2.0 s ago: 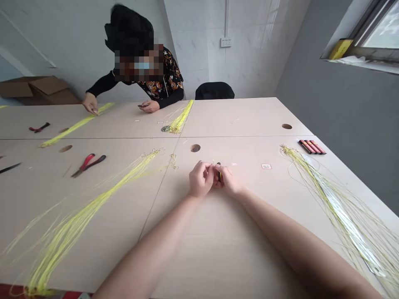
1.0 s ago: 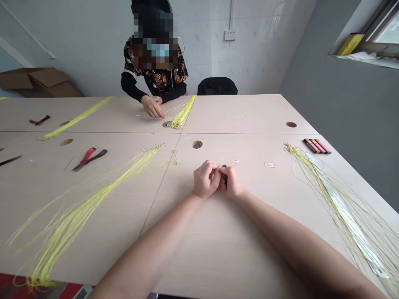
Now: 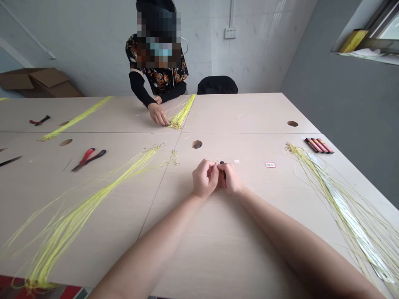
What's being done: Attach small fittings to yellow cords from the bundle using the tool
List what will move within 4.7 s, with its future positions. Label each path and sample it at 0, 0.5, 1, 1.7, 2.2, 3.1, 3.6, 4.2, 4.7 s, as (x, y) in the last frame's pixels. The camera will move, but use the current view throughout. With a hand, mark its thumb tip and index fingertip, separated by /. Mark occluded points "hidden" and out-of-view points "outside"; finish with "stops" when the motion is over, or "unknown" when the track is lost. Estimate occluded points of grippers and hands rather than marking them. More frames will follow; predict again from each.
black and yellow hand tool: (223, 171) (226, 171) (234, 161) (232, 164) (231, 165) (237, 161) stops
right hand: (216, 165)/(224, 177) (220, 163)/(224, 177) (221, 159)/(223, 163) (219, 164)/(221, 162) (217, 163)/(216, 163) (222, 157)/(224, 159) stops

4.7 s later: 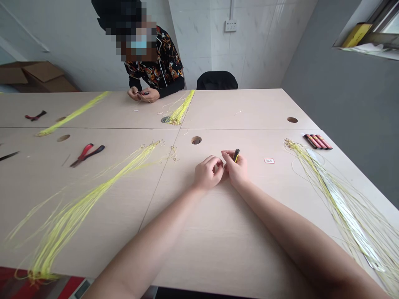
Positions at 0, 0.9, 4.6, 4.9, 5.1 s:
black and yellow hand tool: (236, 155) (240, 154) (310, 141) (294, 140) (283, 140)
left hand: (220, 166)/(221, 168) (220, 167)/(223, 166) (226, 176)/(229, 169) (225, 175)/(228, 172) (225, 175)/(228, 173)
right hand: (222, 152)/(223, 155) (225, 150)/(226, 152) (301, 147)/(308, 149) unknown

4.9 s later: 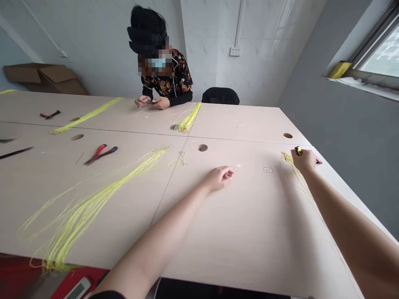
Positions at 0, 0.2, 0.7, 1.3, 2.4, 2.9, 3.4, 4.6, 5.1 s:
black and yellow hand tool: (289, 153) (280, 152) (254, 159) (251, 159) (249, 159) (248, 159) (242, 166) (240, 171) (243, 166)
left hand: (230, 179)/(233, 177) (231, 179)/(233, 178) (230, 178)/(233, 180) (185, 165)/(181, 162) (201, 160)/(203, 161) (225, 169)/(225, 173) (226, 170)/(226, 174) (226, 172)/(226, 175) (228, 176)/(228, 175)

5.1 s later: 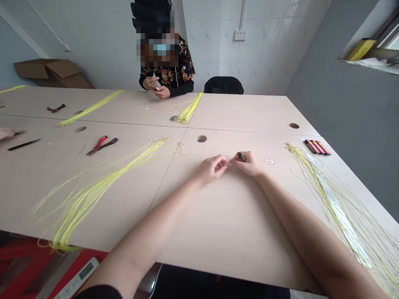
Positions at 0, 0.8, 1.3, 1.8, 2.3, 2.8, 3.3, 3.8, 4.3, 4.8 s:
right hand: (230, 161)/(234, 165) (229, 160)/(232, 164) (228, 160)/(229, 164) (227, 162)/(230, 165) (228, 161)/(229, 164) (227, 161)/(228, 164) stops

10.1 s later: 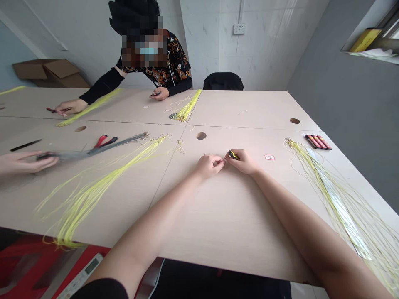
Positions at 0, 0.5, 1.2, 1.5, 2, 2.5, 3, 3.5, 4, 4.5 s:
black and yellow hand tool: (234, 154) (235, 155) (234, 155) (234, 155) (234, 155) (234, 155) (235, 154) (242, 151) (230, 158) (227, 158)
left hand: (223, 163)/(221, 169) (223, 163)/(221, 169) (223, 163)/(221, 169) (222, 163)/(221, 169) (222, 163)/(221, 169) (221, 162)/(220, 168) (222, 162)/(220, 168) (219, 155)/(217, 163) stops
right hand: (228, 159)/(227, 162) (228, 159)/(227, 162) (228, 159)/(227, 162) (228, 159)/(227, 161) (228, 159)/(227, 162) (228, 159)/(227, 161) (229, 158)/(227, 160) (235, 147)/(240, 151) (225, 156)/(227, 157) (222, 158)/(223, 157)

